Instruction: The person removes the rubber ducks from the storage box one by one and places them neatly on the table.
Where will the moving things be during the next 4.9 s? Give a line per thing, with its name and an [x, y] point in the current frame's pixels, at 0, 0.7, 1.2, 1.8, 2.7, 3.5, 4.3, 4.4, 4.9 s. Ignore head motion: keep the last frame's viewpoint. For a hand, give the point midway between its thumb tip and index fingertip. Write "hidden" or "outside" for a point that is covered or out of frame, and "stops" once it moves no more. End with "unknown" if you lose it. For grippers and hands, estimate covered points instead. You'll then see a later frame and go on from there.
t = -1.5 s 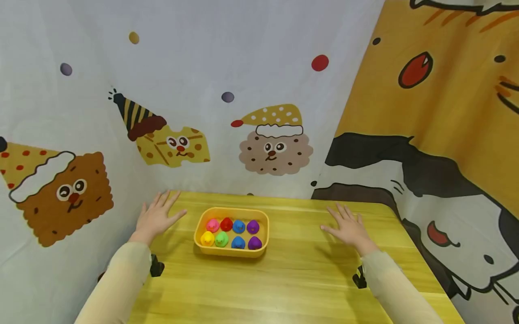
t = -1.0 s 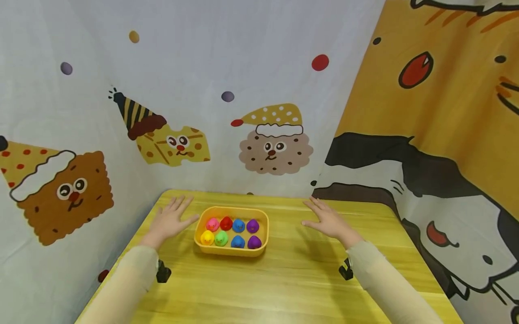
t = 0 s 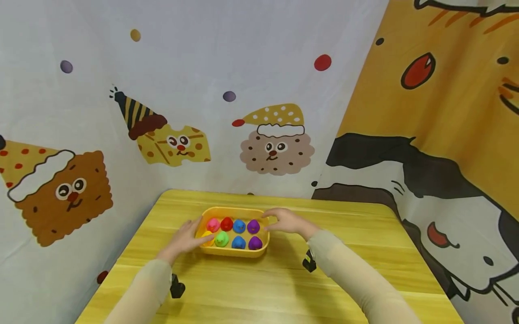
purple rubber duck: [255, 243] [255, 243] [255, 243] [254, 244] [255, 244] [257, 237] [266, 228] [267, 227] [272, 225]
right hand: [263, 224] [258, 236] [257, 242] [255, 244] [256, 245] [259, 238] [267, 228] [268, 227] [274, 225]

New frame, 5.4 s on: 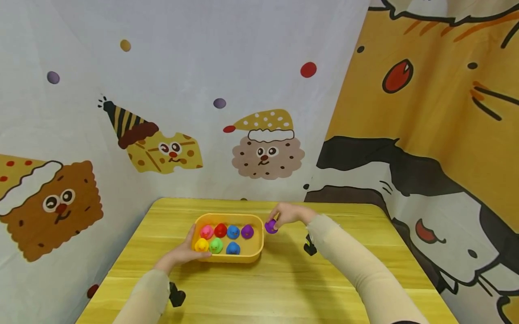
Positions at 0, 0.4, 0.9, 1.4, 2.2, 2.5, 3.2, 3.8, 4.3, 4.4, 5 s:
right hand: [272, 227] [276, 225] [280, 226] [282, 225] [280, 233] [280, 234] [279, 234] [279, 230] [275, 217] [273, 216] [258, 219]

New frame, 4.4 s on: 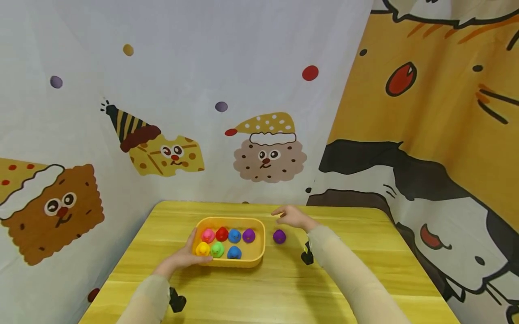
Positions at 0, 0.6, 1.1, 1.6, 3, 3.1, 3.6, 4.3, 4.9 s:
purple rubber duck: [249, 236] [249, 236] [249, 236] [249, 236] [249, 236] [249, 236] [249, 233] [250, 228] [255, 225]
right hand: [275, 219] [260, 223] [252, 227] [249, 230] [248, 236] [248, 236] [249, 235] [251, 229] [256, 225]

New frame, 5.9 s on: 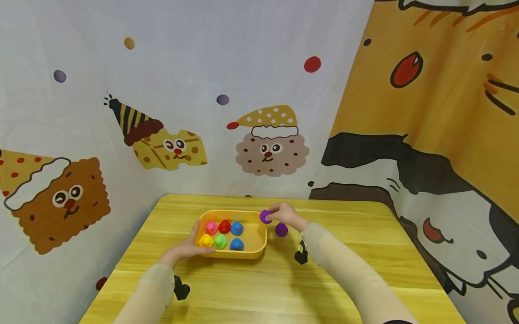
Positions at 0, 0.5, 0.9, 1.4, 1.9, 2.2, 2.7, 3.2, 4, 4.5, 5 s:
purple rubber duck: [266, 217] [272, 216] [280, 217] [287, 218] [292, 221] [295, 223] [298, 227] stops
right hand: [267, 217] [274, 215] [282, 216] [289, 219] [294, 222] [297, 224] [301, 227] [301, 229] [301, 231] [301, 231] [302, 227]

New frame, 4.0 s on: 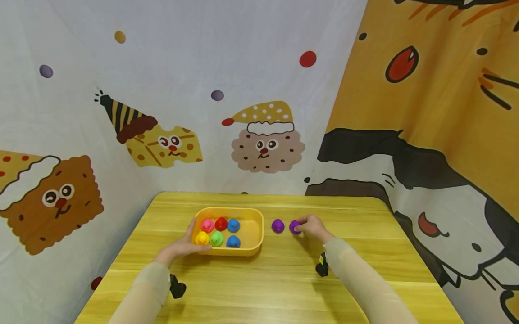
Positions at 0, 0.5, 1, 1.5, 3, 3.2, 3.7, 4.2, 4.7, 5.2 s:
right hand: [298, 228] [298, 228] [298, 224] [291, 212] [233, 228] [232, 231] [232, 237] [231, 241] stops

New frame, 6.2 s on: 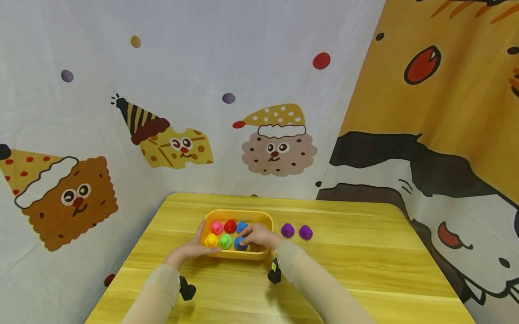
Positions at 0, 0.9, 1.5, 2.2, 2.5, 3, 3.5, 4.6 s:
blue rubber duck: [241, 244] [242, 238] [246, 232] [255, 227] [265, 224] [281, 222] [295, 220] [317, 224]
right hand: [240, 243] [241, 236] [245, 231] [255, 225] [265, 221] [281, 220] [296, 218] [319, 222]

